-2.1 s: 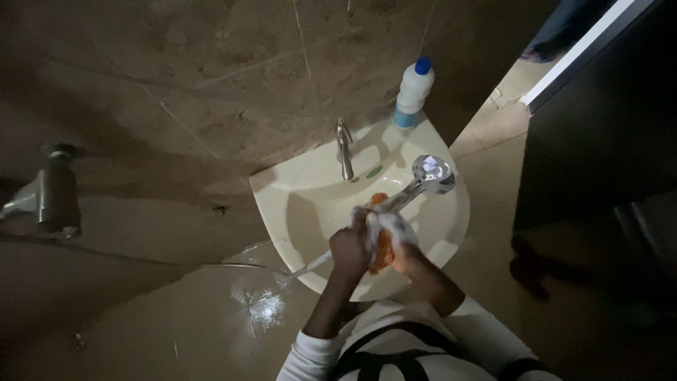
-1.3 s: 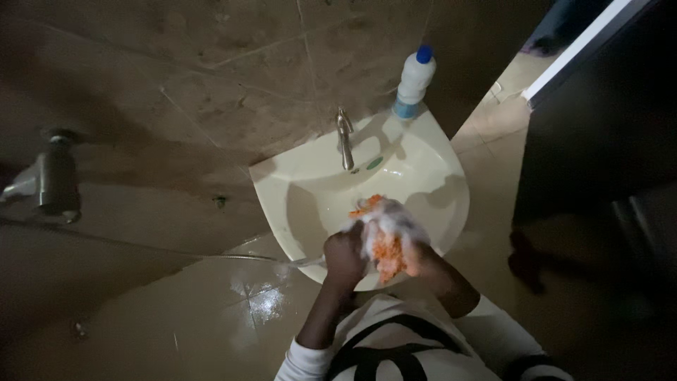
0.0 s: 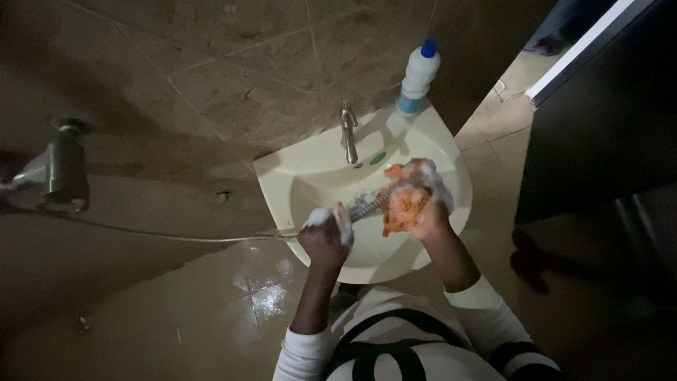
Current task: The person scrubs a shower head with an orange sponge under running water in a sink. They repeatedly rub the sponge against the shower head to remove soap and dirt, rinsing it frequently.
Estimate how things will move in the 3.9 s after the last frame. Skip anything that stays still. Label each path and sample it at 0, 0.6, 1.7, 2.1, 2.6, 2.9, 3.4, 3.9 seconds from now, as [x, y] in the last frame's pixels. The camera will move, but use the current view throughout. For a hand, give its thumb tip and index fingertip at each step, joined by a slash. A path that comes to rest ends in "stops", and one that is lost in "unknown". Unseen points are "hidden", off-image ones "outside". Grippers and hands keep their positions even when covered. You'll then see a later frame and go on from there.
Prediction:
chrome handheld shower head with hose: [370, 201] [369, 197] [427, 207] [431, 220] [367, 200] [363, 201] [354, 202] [359, 205]
orange mesh sponge: [405, 202] [445, 179] [374, 199] [377, 204] [402, 189] [383, 206] [380, 201] [348, 210]
left hand: [341, 204]/[341, 221] [329, 191]/[336, 201] [331, 196]/[328, 216] [344, 190]/[340, 208] [311, 199]/[320, 216] [360, 194]/[355, 197] [286, 217]/[300, 218] [304, 192]/[318, 211]
right hand: [428, 179]/[406, 179] [504, 153]/[478, 143] [392, 192]/[375, 191] [399, 197]/[382, 185] [425, 177]/[408, 167] [403, 196]/[386, 184] [404, 183]/[384, 185] [354, 213]/[349, 225]

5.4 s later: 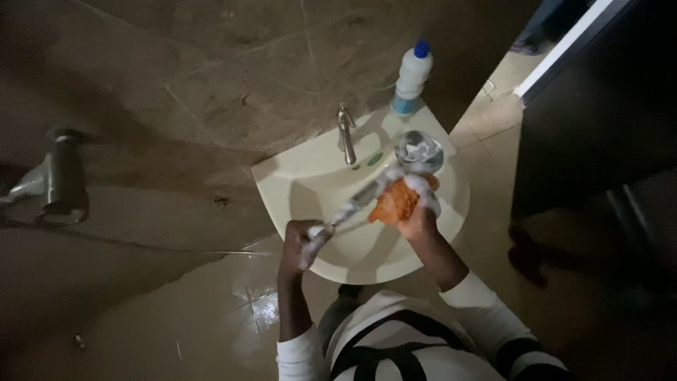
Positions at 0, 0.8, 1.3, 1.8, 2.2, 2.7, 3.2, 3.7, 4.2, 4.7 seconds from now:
chrome handheld shower head with hose: [413, 159] [414, 171] [390, 182] [375, 162] [383, 157] [388, 183] [385, 184] [383, 186] [401, 177] [424, 179]
orange mesh sponge: [397, 202] [395, 211] [421, 210] [404, 191] [393, 183] [418, 172] [402, 187] [407, 187] [386, 233] [386, 209]
left hand: [332, 229]/[328, 231] [358, 193]/[355, 194] [353, 214]/[329, 198] [354, 203]/[348, 195] [370, 217]/[359, 218] [382, 214]/[367, 206] [373, 228]/[359, 216] [370, 218]/[358, 203] [373, 213]/[366, 199] [374, 227]/[369, 211]
right hand: [418, 176]/[395, 173] [394, 202]/[380, 194] [432, 192]/[416, 183] [426, 185]/[412, 173] [402, 201]/[388, 190] [438, 165]/[425, 148] [406, 204]/[395, 188] [418, 196]/[411, 177] [393, 206]/[393, 190] [403, 198]/[386, 193]

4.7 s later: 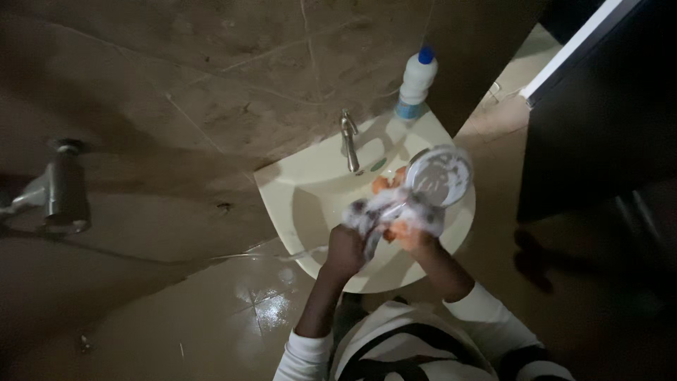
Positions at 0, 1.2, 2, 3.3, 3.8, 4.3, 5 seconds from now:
chrome handheld shower head with hose: [434, 180] [461, 198] [405, 195] [397, 174] [375, 152] [420, 176] [460, 164]
orange mesh sponge: [395, 210] [393, 197] [382, 223] [396, 210] [435, 192] [386, 190] [379, 195]
left hand: [382, 228]/[377, 211] [385, 219]/[373, 223] [340, 203]/[337, 231] [378, 199]/[362, 198] [361, 185]/[353, 185] [398, 216]/[380, 219] [380, 225]/[371, 230]
right hand: [411, 199]/[394, 194] [399, 202]/[396, 190] [423, 220]/[392, 186] [415, 200]/[415, 184] [467, 176]/[436, 163] [403, 196]/[396, 191] [389, 218]/[377, 219]

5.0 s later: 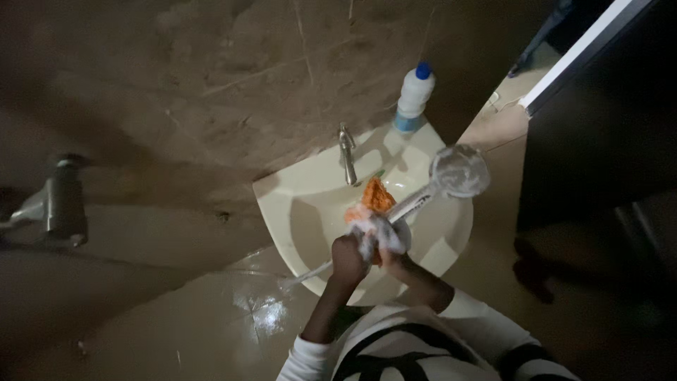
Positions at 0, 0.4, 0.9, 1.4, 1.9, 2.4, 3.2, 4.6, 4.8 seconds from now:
chrome handheld shower head with hose: [451, 177] [442, 203] [462, 207] [418, 209] [415, 222] [396, 197] [342, 170] [386, 200] [392, 198]
orange mesh sponge: [372, 207] [404, 213] [377, 218] [386, 219] [374, 208] [386, 240] [384, 216] [407, 189] [414, 205]
left hand: [375, 238]/[366, 242] [348, 239]/[346, 243] [372, 232]/[364, 242] [325, 237]/[321, 228] [367, 232]/[358, 230] [357, 227]/[347, 224] [328, 210]/[335, 209] [361, 222]/[353, 223] [363, 221]/[356, 220]
right hand: [383, 230]/[371, 231] [420, 218]/[403, 218] [397, 226]/[381, 225] [403, 227]/[383, 225] [405, 224]/[384, 222] [407, 214]/[386, 213] [402, 205]/[386, 197] [423, 181]/[413, 170] [432, 186]/[416, 171]

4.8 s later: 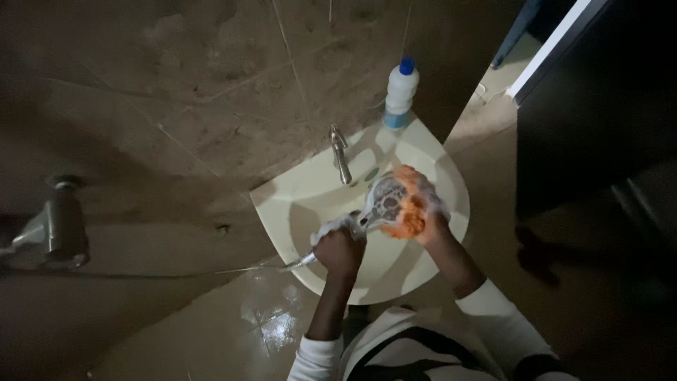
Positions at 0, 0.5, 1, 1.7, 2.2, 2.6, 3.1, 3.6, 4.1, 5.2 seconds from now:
chrome handheld shower head with hose: [386, 200] [404, 206] [405, 209] [430, 183] [426, 165] [429, 188] [417, 179] [418, 180] [415, 166] [436, 171]
orange mesh sponge: [408, 205] [423, 158] [387, 201] [404, 214] [374, 224] [397, 218] [399, 208] [382, 217] [383, 207] [400, 206]
left hand: [359, 225]/[352, 224] [387, 232]/[368, 214] [386, 239]/[379, 230] [371, 247]/[364, 243] [362, 234]/[362, 237] [367, 252]/[369, 246] [354, 236]/[370, 249] [367, 231]/[379, 235] [372, 222]/[358, 229] [324, 222]/[333, 237]
right hand: [424, 185]/[408, 171] [444, 173]/[416, 158] [407, 207]/[380, 198] [413, 208]/[397, 197] [386, 226]/[373, 214] [399, 220]/[393, 208] [412, 195]/[409, 179] [388, 216]/[379, 191] [386, 195]/[379, 197] [405, 189]/[402, 185]

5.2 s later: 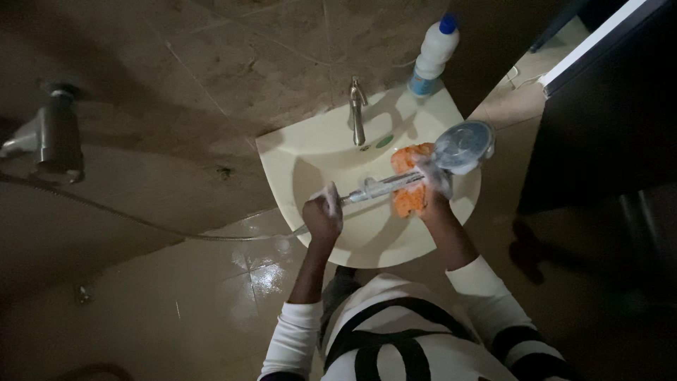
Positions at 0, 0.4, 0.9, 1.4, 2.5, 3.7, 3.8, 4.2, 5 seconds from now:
chrome handheld shower head with hose: [457, 149] [472, 128] [439, 164] [402, 182] hidden hidden [386, 199] stops
orange mesh sponge: [410, 181] [383, 195] [386, 199] [378, 203] [380, 184] [398, 191] [411, 177] [396, 198] [434, 180]
left hand: [332, 185]/[338, 203] [368, 195]/[358, 208] [342, 196]/[341, 199] [364, 211]/[356, 210] [368, 195]/[366, 200] [381, 197]/[372, 194] [376, 194]/[367, 197] [381, 192]/[372, 197] [356, 181]/[360, 194]
right hand: [419, 164]/[417, 159] [410, 178]/[382, 174] [397, 171]/[389, 168] [394, 170]/[376, 174] [403, 183]/[384, 174] [409, 196]/[394, 177] [424, 185]/[410, 167] [405, 200]/[390, 184] [445, 176]/[433, 162]

